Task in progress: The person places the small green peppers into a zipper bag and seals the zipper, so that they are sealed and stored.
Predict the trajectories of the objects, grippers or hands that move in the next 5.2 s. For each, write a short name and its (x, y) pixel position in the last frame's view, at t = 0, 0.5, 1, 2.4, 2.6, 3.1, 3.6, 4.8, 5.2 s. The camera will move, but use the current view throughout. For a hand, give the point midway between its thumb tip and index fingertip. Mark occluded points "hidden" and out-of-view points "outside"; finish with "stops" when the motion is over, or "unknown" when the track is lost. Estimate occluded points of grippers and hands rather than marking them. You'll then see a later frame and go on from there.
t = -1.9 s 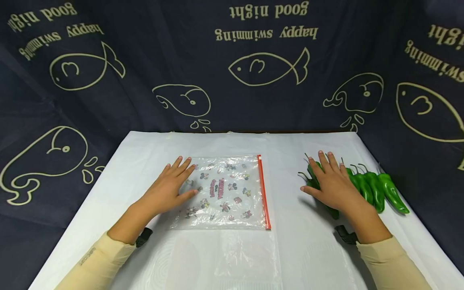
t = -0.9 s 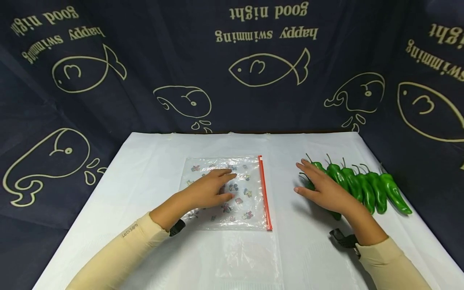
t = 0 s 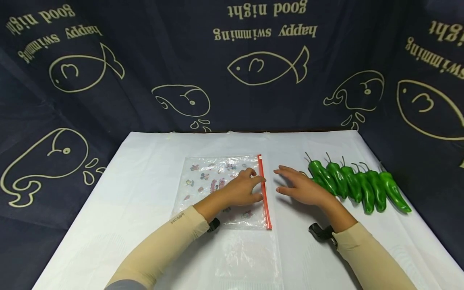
left hand: (265, 190) (268, 194) (262, 192) (258, 185) (253, 182) (241, 176) (237, 175) (230, 176) (235, 179)
right hand: (277, 181) (278, 180) (268, 184) (262, 188) stops

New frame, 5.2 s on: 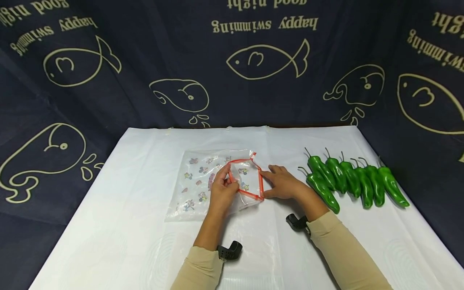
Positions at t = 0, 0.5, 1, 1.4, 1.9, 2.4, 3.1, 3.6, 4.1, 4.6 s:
green pepper: (323, 192) (323, 192) (323, 192) (323, 192) (323, 192) (323, 192) (322, 192) (322, 192) (319, 190) (315, 187)
right hand: (262, 184) (265, 179) (282, 171) (295, 172) (311, 175) (315, 181) (315, 184) (317, 184) (315, 182) (311, 179)

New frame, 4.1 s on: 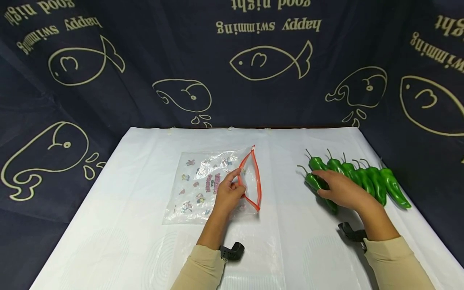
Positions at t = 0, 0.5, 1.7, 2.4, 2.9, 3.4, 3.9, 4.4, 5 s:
green pepper: (321, 191) (317, 188) (296, 176) (282, 168) (270, 167) (259, 168) (255, 171) (253, 180) (249, 182)
right hand: (317, 183) (313, 180) (293, 167) (279, 161) (270, 159) (260, 158) (258, 161) (256, 168) (253, 175)

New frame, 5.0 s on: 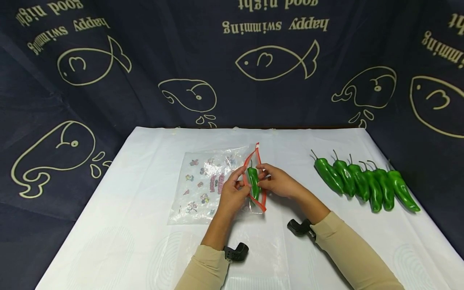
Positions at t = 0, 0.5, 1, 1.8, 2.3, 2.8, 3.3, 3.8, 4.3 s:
right hand: (257, 176) (261, 176) (281, 169) (304, 163) (315, 162) (321, 163) (322, 164) (321, 167) (317, 167)

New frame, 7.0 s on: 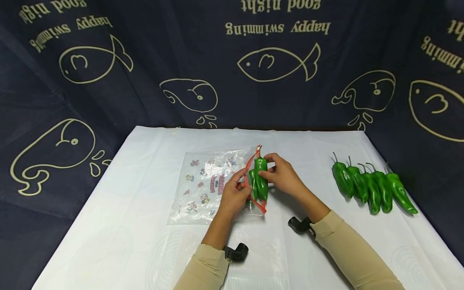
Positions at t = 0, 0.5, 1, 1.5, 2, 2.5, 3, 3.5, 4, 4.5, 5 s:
green pepper: (262, 178) (260, 183) (260, 185) (256, 185) (254, 186) stops
right hand: (262, 167) (260, 172) (259, 173) (258, 175) (258, 177) (256, 180) (255, 183) (269, 177) (288, 173) (314, 167) (332, 165)

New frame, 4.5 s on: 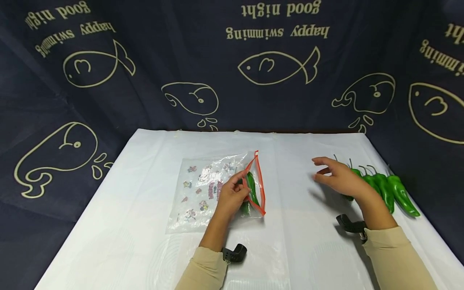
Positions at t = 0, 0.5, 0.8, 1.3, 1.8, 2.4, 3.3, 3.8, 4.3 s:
green pepper: (346, 187) (346, 187) (344, 182) (344, 183) (342, 182) (338, 181) (335, 181) (332, 181) (324, 178)
right hand: (314, 169) (333, 167) (340, 170) (339, 172) (338, 172) (333, 173) (330, 174) (329, 174) (321, 170)

